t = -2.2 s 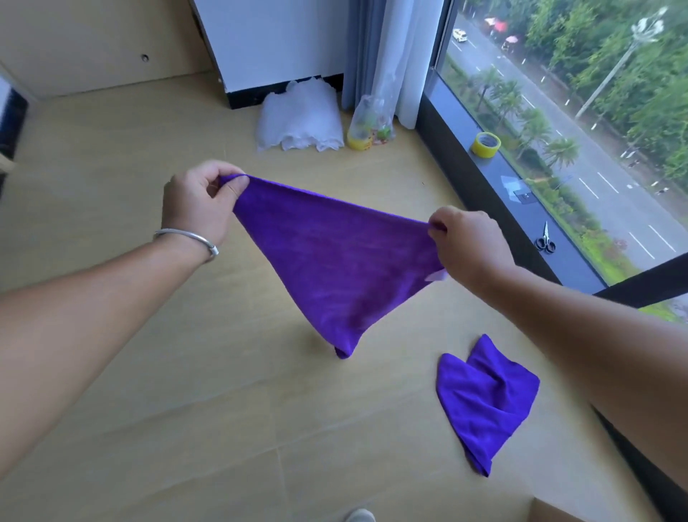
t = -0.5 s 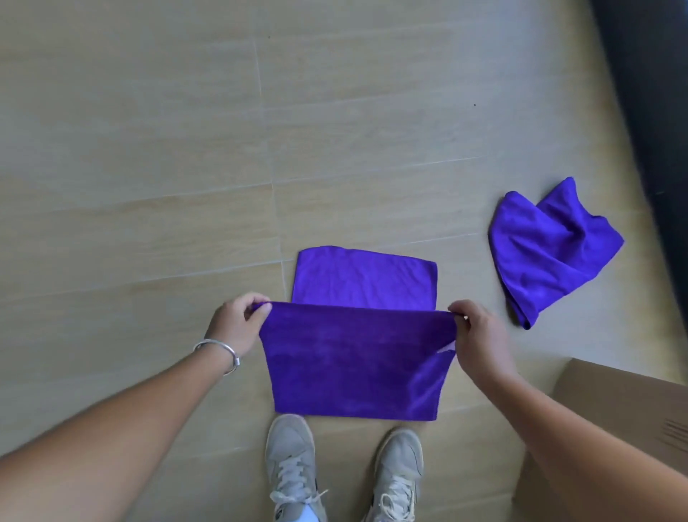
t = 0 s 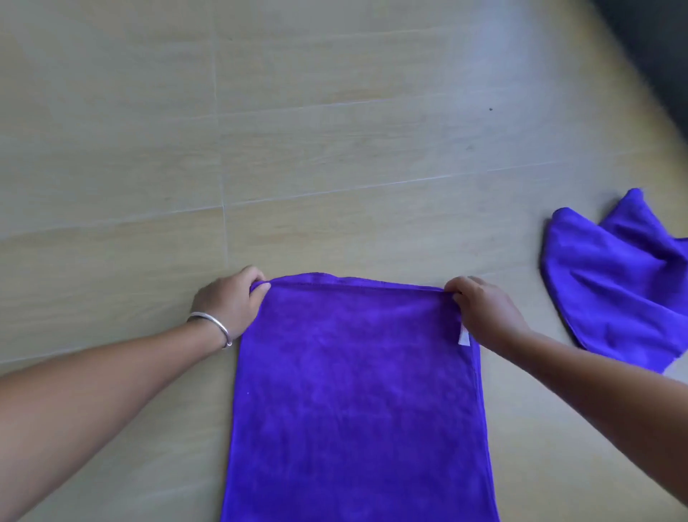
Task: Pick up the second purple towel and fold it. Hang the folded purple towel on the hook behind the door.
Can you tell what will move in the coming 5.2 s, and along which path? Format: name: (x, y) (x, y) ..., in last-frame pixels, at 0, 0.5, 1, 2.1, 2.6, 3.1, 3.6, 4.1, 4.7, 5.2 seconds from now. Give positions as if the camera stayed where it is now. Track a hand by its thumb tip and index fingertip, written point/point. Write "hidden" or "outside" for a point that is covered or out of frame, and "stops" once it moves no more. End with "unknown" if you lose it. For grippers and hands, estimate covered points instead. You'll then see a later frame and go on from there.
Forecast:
purple towel: (358, 398) (361, 363) (361, 363) hidden hidden hidden hidden hidden hidden hidden
left hand: (265, 284)/(258, 290) (309, 304)/(315, 264) (310, 309)/(318, 263) outside unknown
right hand: (461, 296)/(447, 293) (417, 344)/(407, 318) (406, 333)/(399, 281) outside unknown

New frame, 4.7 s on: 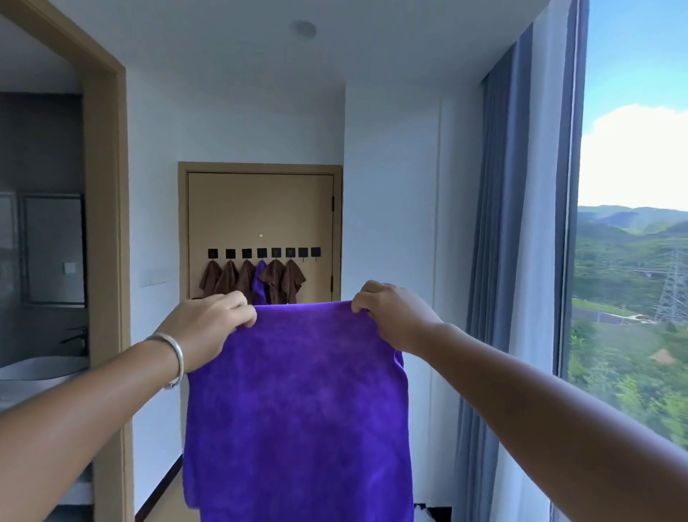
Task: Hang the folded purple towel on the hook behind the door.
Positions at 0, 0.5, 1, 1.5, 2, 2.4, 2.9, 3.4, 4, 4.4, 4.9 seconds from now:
purple towel: (299, 418) (282, 347) (285, 326) (288, 309) (282, 291) (282, 287) (292, 279) (303, 276) (300, 280) stops
left hand: (220, 334)/(243, 334) (243, 298)/(264, 295) (255, 283)/(273, 281) (265, 280)/(282, 273) (266, 269)/(280, 265) (271, 268)/(284, 261) (282, 262)/(292, 258) (291, 262)/(298, 258) (298, 267)/(299, 266) (303, 273)/(305, 269) (297, 272)/(298, 264)
right hand: (378, 308)/(352, 307) (330, 287)/(312, 285) (319, 280)/(306, 278) (314, 276)/(300, 272) (297, 266)/(298, 267) (301, 265)/(295, 263) (306, 259)/(301, 257) (313, 259)/(310, 258) (308, 268)/(308, 266) (308, 270)/(309, 266) (305, 274)/(307, 266)

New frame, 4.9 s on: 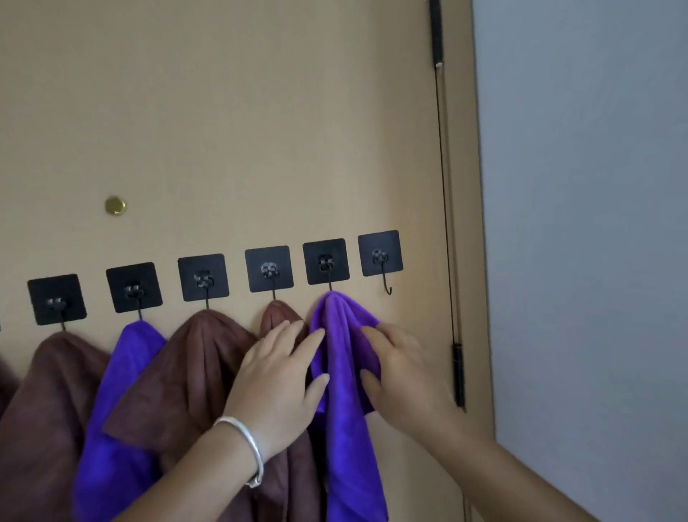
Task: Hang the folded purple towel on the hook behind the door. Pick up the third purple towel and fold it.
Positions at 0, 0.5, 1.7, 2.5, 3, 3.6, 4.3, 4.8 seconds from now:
purple towel: (346, 409) (340, 440) hidden hidden hidden hidden hidden hidden
left hand: (325, 368)/(321, 319) (387, 423)/(386, 353) unknown
right hand: (361, 364)/(360, 320) (426, 434)/(452, 374) unknown

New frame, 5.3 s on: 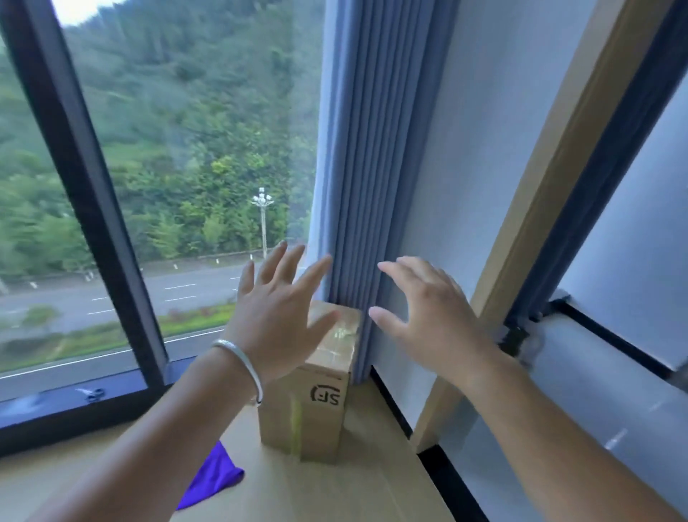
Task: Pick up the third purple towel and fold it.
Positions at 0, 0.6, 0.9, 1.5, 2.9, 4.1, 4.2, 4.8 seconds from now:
purple towel: (213, 476) (213, 476) (213, 476) (213, 476) (201, 497) (198, 495) (198, 497) (186, 479)
left hand: (341, 304)/(327, 247) (200, 275)/(167, 231) (130, 292)/(101, 257) (125, 400)/(110, 384) (174, 513)/(166, 510) (182, 475)/(178, 472) (180, 482)/(177, 481) outside
right hand: (369, 304)/(379, 258) (215, 277)/(208, 241) (146, 290)/(141, 261) (149, 393)/(147, 372) (201, 476)/(195, 474) (182, 462)/(181, 463) (186, 456)/(185, 456) (183, 424)/(184, 425)

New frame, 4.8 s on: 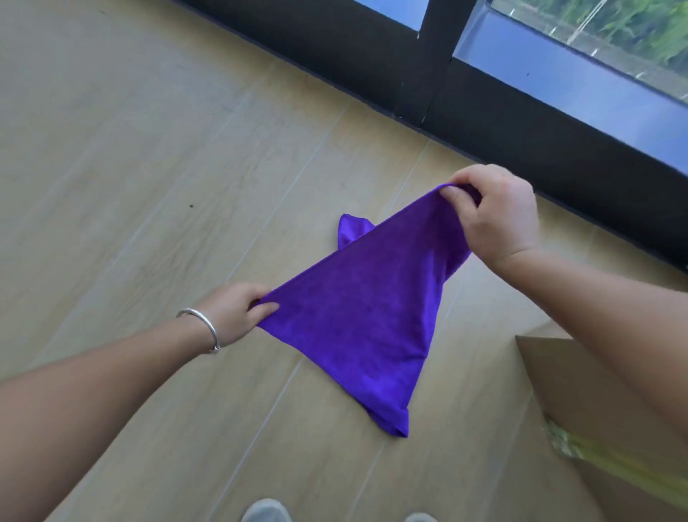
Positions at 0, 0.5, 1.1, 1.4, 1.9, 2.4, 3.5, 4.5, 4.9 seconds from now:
purple towel: (371, 307) (226, 250) hidden hidden hidden outside (329, 469) (332, 469) (315, 459)
left hand: (274, 305)/(269, 318) outside unknown
right hand: (449, 184)/(447, 188) outside/(474, 1) unknown

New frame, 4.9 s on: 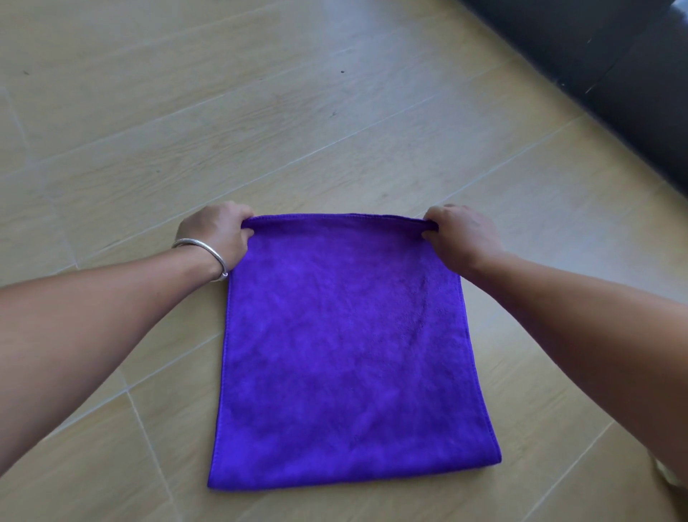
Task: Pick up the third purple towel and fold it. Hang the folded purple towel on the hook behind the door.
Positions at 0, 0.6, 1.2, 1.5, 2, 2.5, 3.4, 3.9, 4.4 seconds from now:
purple towel: (349, 350) (336, 319) (334, 310) (310, 298) hidden hidden hidden hidden hidden
left hand: (248, 228)/(250, 226) (265, 468)/(255, 429) (233, 440)/(220, 448) (103, 438)/(109, 427) unknown
right hand: (429, 228)/(427, 224) (407, 420)/(399, 383) (454, 413)/(455, 417) (492, 351)/(511, 357) unknown

